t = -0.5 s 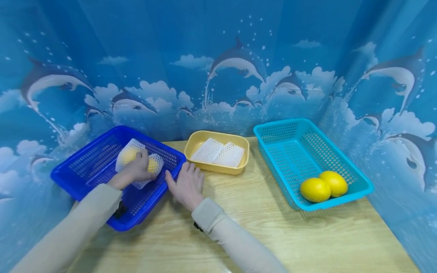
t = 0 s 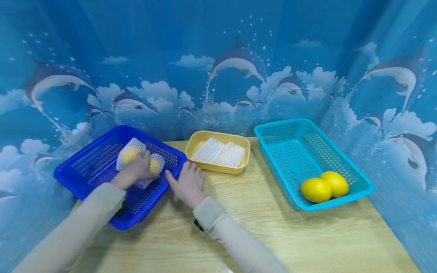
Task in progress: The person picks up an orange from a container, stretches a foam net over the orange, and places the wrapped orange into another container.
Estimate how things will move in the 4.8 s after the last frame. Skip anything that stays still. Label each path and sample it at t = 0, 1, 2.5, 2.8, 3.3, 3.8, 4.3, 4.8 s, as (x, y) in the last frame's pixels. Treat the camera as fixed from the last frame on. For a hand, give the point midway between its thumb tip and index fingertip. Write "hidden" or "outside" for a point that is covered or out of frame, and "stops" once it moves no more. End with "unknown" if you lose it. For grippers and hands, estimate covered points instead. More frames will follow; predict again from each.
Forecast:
left hand: (151, 164) (158, 164) (238, 158) (253, 161) (275, 174) (283, 181) stops
right hand: (175, 171) (181, 170) (298, 170) (302, 180) (304, 185) (307, 187) (304, 188) (302, 186)

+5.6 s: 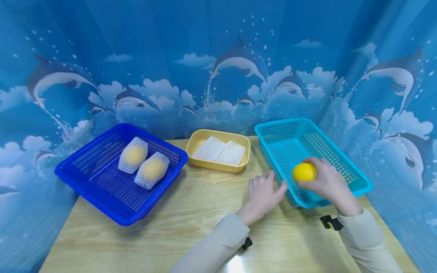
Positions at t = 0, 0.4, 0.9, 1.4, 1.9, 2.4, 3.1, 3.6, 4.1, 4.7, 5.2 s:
yellow citrus fruit: (306, 174) (299, 169) (283, 166) (259, 169) (240, 178) (234, 188) (231, 201) (229, 205) stops
left hand: (280, 180) (269, 183) (253, 190) (237, 202) (236, 210) stops
right hand: (300, 172) (294, 167) (276, 163) (254, 167) (235, 177) (230, 186) (227, 199) (228, 203) (231, 202) (230, 190) (230, 164)

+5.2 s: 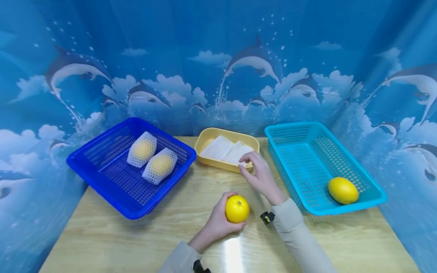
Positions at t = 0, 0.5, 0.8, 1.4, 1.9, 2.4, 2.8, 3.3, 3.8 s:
white foam net sleeve: (217, 149) (217, 149) (216, 149) (216, 148) (212, 142) (222, 133) (231, 130) (239, 136) (242, 153)
left hand: (242, 209) (242, 209) (242, 211) (243, 211) (244, 211) (244, 211) (242, 205) (232, 194) (218, 181)
right hand: (240, 164) (226, 150) (223, 153) (222, 153) (223, 138) (233, 131) (241, 132) (250, 141) (252, 163)

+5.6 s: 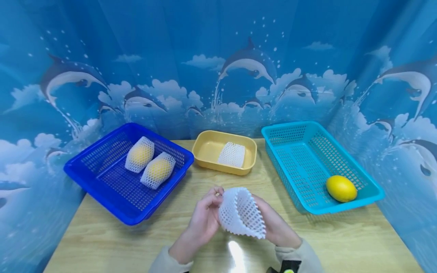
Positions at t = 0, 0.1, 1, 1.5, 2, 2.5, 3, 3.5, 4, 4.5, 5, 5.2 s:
yellow citrus fruit: (237, 212) (237, 212) (237, 212) (237, 212) (237, 212) (237, 212) (238, 211) (233, 206) stops
white foam net sleeve: (241, 213) (238, 215) (239, 210) (239, 213) (239, 212) (239, 211) (240, 210) (234, 206) stops
left hand: (221, 197) (222, 198) (220, 195) (219, 201) (223, 204) (224, 195) (243, 211) (237, 207) stops

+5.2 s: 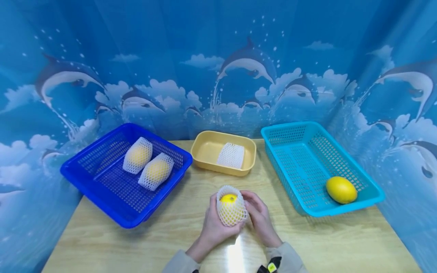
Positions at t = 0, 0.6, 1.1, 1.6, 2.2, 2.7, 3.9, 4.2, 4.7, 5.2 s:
yellow citrus fruit: (230, 207) (231, 209) (235, 204) (236, 203) (238, 203) (237, 201) (225, 202) (214, 206) (177, 212) (137, 185)
white foam net sleeve: (231, 207) (233, 208) (236, 203) (237, 203) (239, 203) (238, 201) (227, 203) (215, 208) (178, 214) (139, 187)
left hand: (234, 208) (233, 207) (231, 204) (228, 202) (231, 204) (229, 201) (228, 196) (217, 199) (183, 203) (142, 178)
right hand: (242, 198) (239, 201) (244, 198) (247, 196) (247, 196) (247, 195) (237, 201) (229, 199) (202, 193) (173, 185)

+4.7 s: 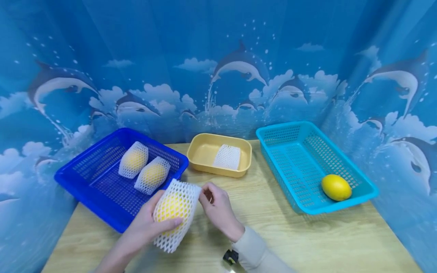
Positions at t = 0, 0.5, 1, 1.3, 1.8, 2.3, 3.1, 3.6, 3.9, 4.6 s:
yellow citrus fruit: (173, 214) (133, 188) (104, 162) (107, 167) (113, 178) (112, 178) (112, 179) (108, 178) stops
white foam net sleeve: (175, 215) (134, 191) (106, 163) (108, 169) (114, 178) (114, 178) (113, 179) (108, 178) stops
left hand: (180, 206) (138, 181) (105, 159) (107, 166) (113, 179) (113, 179) (112, 174) (135, 174) (151, 170) (215, 153)
right hand: (199, 195) (169, 188) (166, 189) (166, 190) (165, 190) (165, 190) (168, 193) (198, 189) (216, 185) (266, 168)

